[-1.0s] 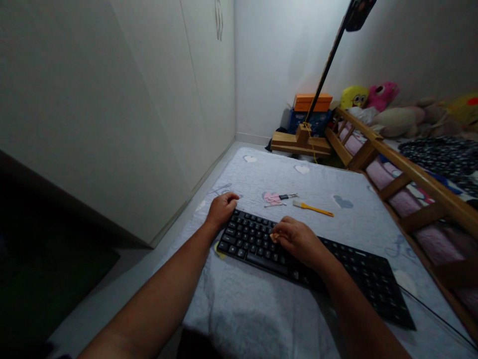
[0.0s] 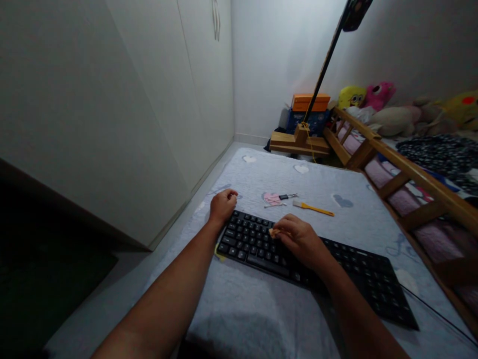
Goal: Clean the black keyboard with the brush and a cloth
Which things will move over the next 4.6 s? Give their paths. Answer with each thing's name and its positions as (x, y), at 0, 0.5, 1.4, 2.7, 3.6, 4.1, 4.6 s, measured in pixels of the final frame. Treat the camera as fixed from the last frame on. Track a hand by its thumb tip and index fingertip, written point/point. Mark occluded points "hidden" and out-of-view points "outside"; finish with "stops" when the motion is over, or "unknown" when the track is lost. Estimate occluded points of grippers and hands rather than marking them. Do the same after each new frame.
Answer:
small orange cloth: (273, 233) (274, 228) (269, 232) (272, 241) (264, 260) (270, 251) (266, 268)
right hand: (277, 232)/(272, 235) (276, 228)/(272, 230) (273, 232)/(268, 234) (273, 240)/(268, 244) (268, 259)/(265, 268) (273, 250)/(270, 259) (268, 266)/(265, 276)

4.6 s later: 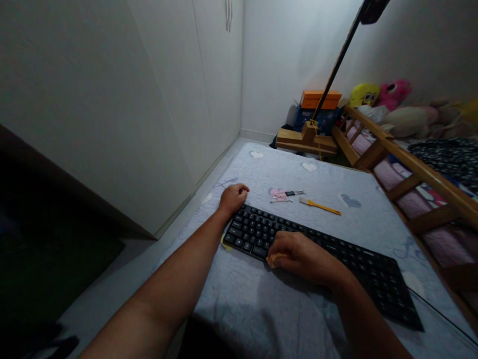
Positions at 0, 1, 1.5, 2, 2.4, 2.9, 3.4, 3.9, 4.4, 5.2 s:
small orange cloth: (273, 260) (264, 242) (261, 247) (266, 220) (260, 238) (255, 249) (265, 225) (270, 218) (260, 226) (267, 213)
right hand: (274, 258)/(271, 267) (267, 242)/(263, 249) (263, 247)/(260, 256) (267, 220)/(264, 223) (261, 237)/(258, 244) (256, 247)/(254, 255) (267, 225)/(264, 228) (271, 217)/(268, 218) (262, 224)/(258, 227) (268, 212)/(266, 213)

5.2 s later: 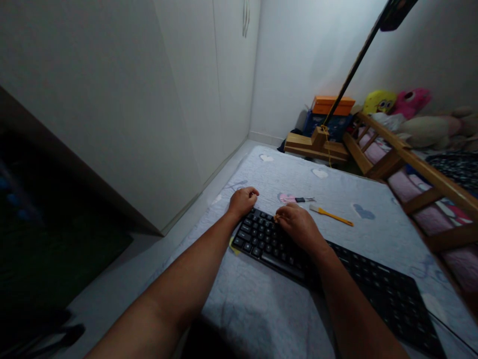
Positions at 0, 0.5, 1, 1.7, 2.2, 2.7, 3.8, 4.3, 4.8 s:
small orange cloth: (277, 218) (264, 234) (273, 219) (258, 234) (271, 219) (261, 215) (267, 217) (269, 221) (255, 229)
right hand: (279, 218)/(275, 219) (266, 232)/(263, 236) (275, 218)/(272, 219) (260, 233)/(256, 237) (274, 216)/(270, 217) (265, 216)/(259, 217) (270, 217)/(264, 217) (271, 220)/(267, 223) (258, 227)/(251, 230)

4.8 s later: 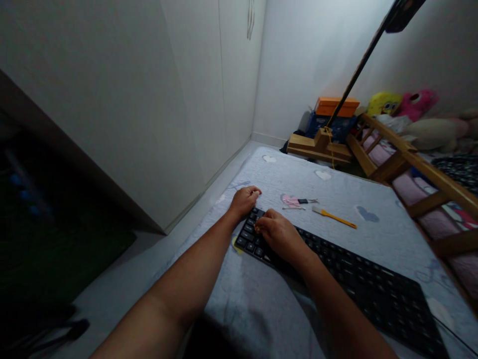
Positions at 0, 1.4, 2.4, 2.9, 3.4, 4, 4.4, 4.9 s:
small orange cloth: (258, 229) (253, 210) (248, 223) (240, 240) (249, 224) (240, 238) (244, 245) (248, 241)
right hand: (261, 227)/(254, 230) (256, 211)/(252, 214) (250, 221)/(247, 227) (243, 238)/(240, 246) (251, 224)/(247, 226) (242, 235)/(239, 240) (246, 243)/(243, 250) (250, 241)/(245, 246)

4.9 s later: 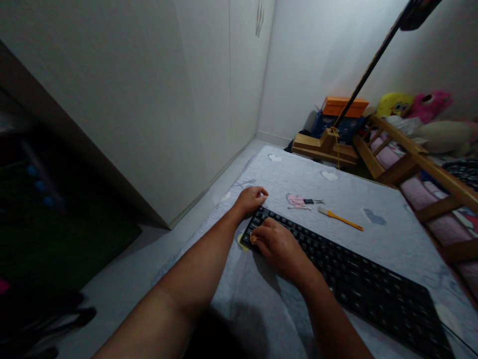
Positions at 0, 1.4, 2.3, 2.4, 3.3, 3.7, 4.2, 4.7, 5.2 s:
small orange cloth: (254, 238) (267, 241) (266, 250) (270, 252) (265, 237) (269, 240) (262, 231) (277, 236) (270, 225)
right hand: (256, 239)/(251, 243) (271, 239)/(266, 246) (271, 249)/(265, 255) (275, 251)/(270, 258) (267, 238)/(263, 241) (274, 240)/(268, 244) (264, 231)/(259, 232) (282, 237)/(276, 241) (272, 226)/(267, 227)

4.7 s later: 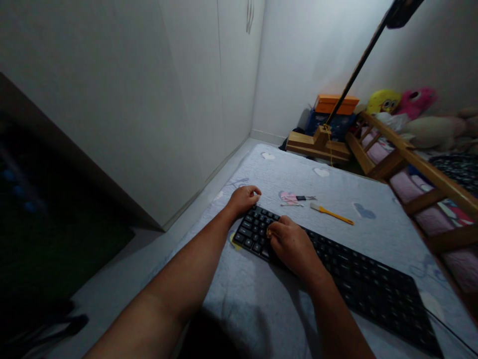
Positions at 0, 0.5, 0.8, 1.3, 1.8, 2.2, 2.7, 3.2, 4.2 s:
small orange cloth: (269, 233) (262, 223) (258, 236) (258, 237) (266, 227) (257, 245) (267, 230) (266, 234) (261, 238)
right hand: (274, 234)/(268, 238) (264, 224)/(259, 225) (260, 235)/(256, 240) (262, 236)/(257, 242) (269, 228)/(264, 229) (261, 246)/(255, 251) (269, 231)/(264, 232) (267, 234)/(263, 236) (263, 238)/(258, 242)

